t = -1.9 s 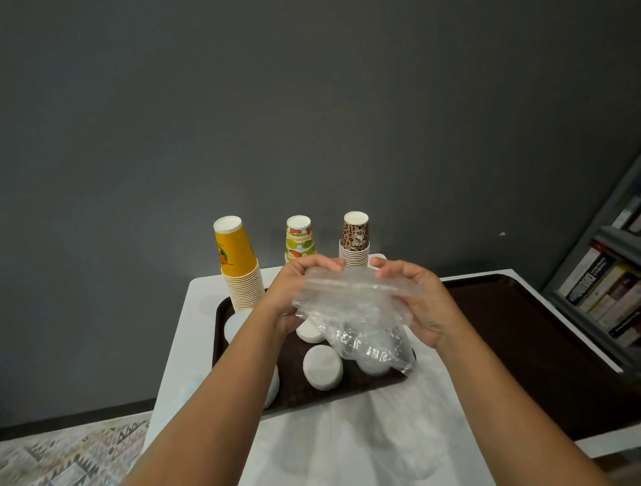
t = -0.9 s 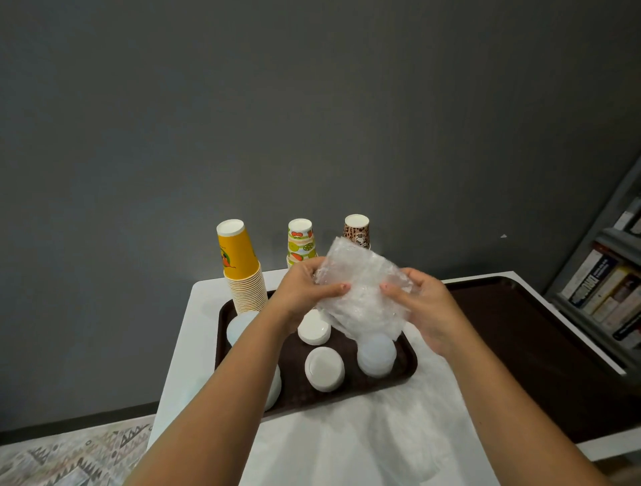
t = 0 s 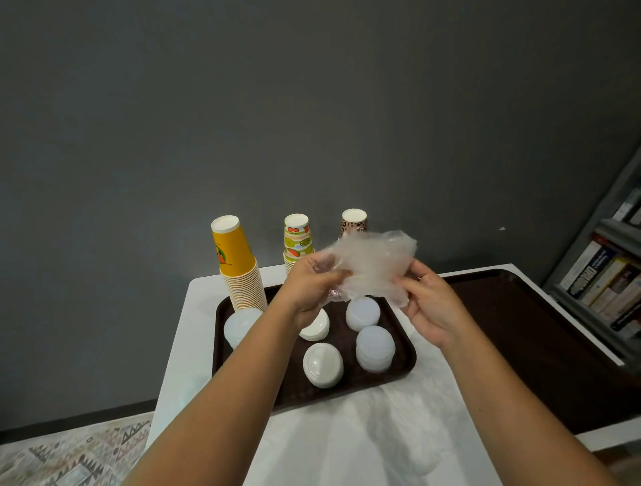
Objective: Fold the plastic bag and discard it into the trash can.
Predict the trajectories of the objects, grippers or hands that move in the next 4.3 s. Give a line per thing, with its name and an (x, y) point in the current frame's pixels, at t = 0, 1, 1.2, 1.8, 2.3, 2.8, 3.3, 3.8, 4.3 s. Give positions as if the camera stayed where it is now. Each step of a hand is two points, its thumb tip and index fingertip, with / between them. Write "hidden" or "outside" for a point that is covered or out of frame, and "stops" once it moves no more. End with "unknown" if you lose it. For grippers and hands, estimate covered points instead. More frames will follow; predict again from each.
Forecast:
clear crinkled plastic bag: (371, 266) (374, 291) (378, 289) (379, 294) (435, 308) (575, 402) outside outside outside
left hand: (351, 277)/(356, 256) (374, 301)/(362, 279) (372, 296)/(371, 282) (384, 286)/(390, 267) (428, 293)/(422, 277) (557, 389)/(564, 379) outside outside outside
right hand: (390, 276)/(384, 254) (383, 271)/(374, 244) (392, 261)/(384, 238) (371, 279)/(361, 269) (445, 305)/(448, 289) (598, 410)/(604, 394) outside outside outside

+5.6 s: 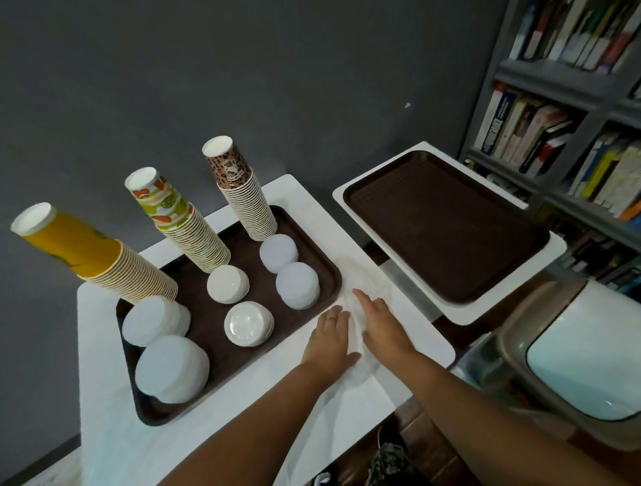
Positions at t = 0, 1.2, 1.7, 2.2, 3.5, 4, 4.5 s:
translucent white plastic bag: (356, 361) (219, 191) (138, 227) (97, 232) (147, 235) (130, 232) (150, 261)
left hand: (359, 346)/(346, 304) (200, 192)/(204, 182) (116, 212)/(40, 150) (86, 224)/(68, 188) (146, 241)/(153, 222) (142, 241)/(136, 220) (132, 262)/(114, 269)
right hand: (362, 327)/(356, 284) (258, 195)/(256, 182) (222, 183)/(227, 94) (185, 224)/(153, 171) (187, 202)/(174, 205) (184, 218)/(174, 200) (201, 218)/(196, 190)

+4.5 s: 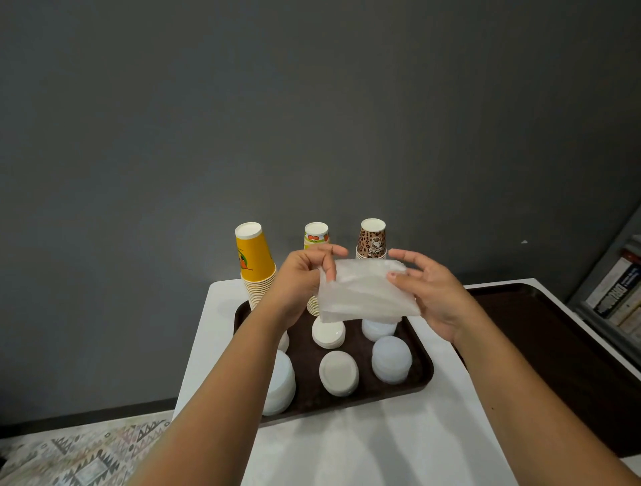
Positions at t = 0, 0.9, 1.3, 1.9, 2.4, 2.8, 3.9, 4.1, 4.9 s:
translucent white plastic bag: (365, 290) (376, 270) (387, 274) (391, 289) (436, 316) (520, 394) outside outside hidden
left hand: (323, 283)/(335, 285) (370, 265)/(368, 257) (366, 279)/(376, 253) (374, 247)/(380, 266) (435, 313)/(423, 304) (520, 384)/(525, 381) outside outside (527, 434)/(527, 403)
right hand: (385, 274)/(383, 254) (374, 277)/(377, 258) (388, 275)/(386, 254) (409, 293)/(405, 294) (462, 296)/(455, 281) (534, 399)/(535, 385) outside outside (555, 442)/(555, 405)

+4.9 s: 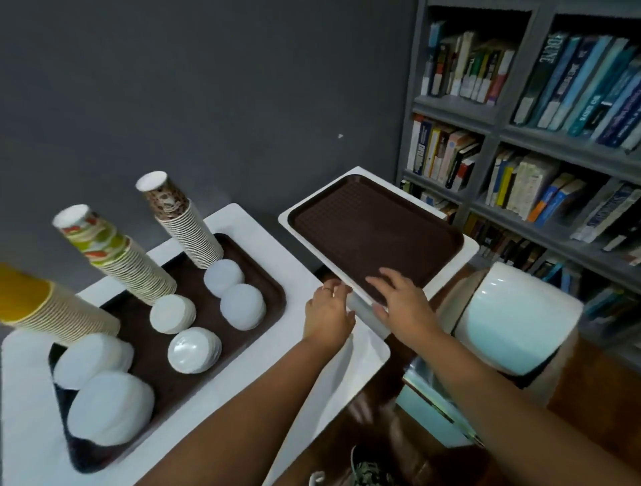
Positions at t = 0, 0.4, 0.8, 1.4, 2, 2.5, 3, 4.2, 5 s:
left hand: (354, 307)/(350, 281) (247, 325)/(219, 292) (122, 389)/(82, 372) outside outside outside outside outside outside
right hand: (372, 301)/(367, 272) (260, 324)/(250, 288) (153, 389)/(130, 350) outside outside outside outside (80, 242)/(61, 215) (95, 250)/(101, 240)

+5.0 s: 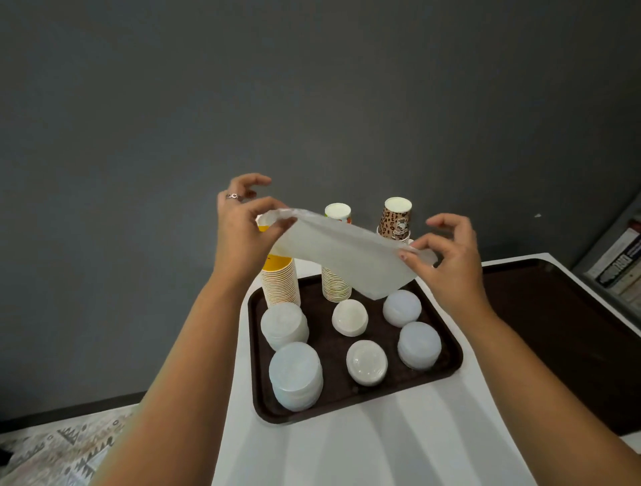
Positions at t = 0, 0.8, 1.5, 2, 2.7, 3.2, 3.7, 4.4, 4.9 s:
large translucent white plastic bag: (346, 251) (396, 250) (403, 280) (402, 297) (436, 281) (462, 284) (498, 330) (588, 328) (617, 360)
left hand: (294, 216)/(292, 211) (370, 256)/(368, 245) (353, 256)/(365, 263) (360, 239)/(354, 223) (410, 273)/(409, 251) (423, 275)/(438, 258) (441, 299)/(476, 310) (609, 368)/(566, 264) outside/(617, 351)
right hand: (397, 254)/(407, 249) (416, 244)/(406, 230) (439, 246)/(428, 242) (428, 273)/(421, 249) (433, 279)/(427, 258) (469, 291)/(466, 267) (511, 292)/(494, 290) (576, 320)/(583, 302) (619, 347)/(630, 317)

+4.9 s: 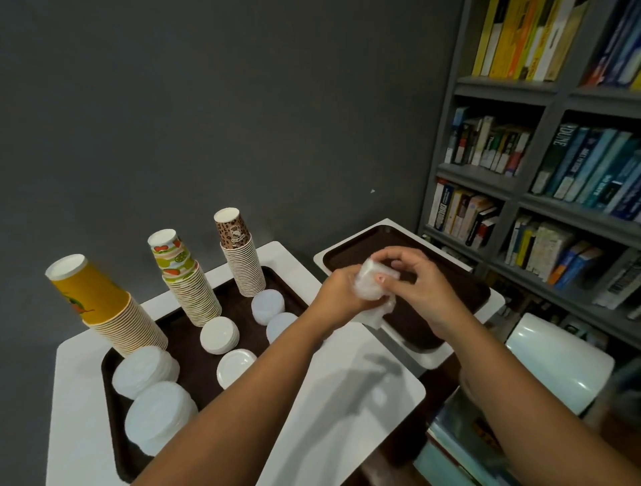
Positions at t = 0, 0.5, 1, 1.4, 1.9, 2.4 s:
large translucent white plastic bag: (375, 288) (448, 324) (528, 372) (523, 406) (513, 411) hidden
left hand: (396, 296)/(384, 280) (458, 300)/(442, 283) (511, 363)/(505, 350) (508, 407)/(503, 398) (502, 412)/(504, 414) (498, 405)/(509, 404)
right hand: (375, 277)/(372, 253) (454, 307)/(451, 288) (540, 360)/(536, 346) (536, 400)/(524, 390) (528, 420)/(521, 426) (521, 402)/(515, 404)

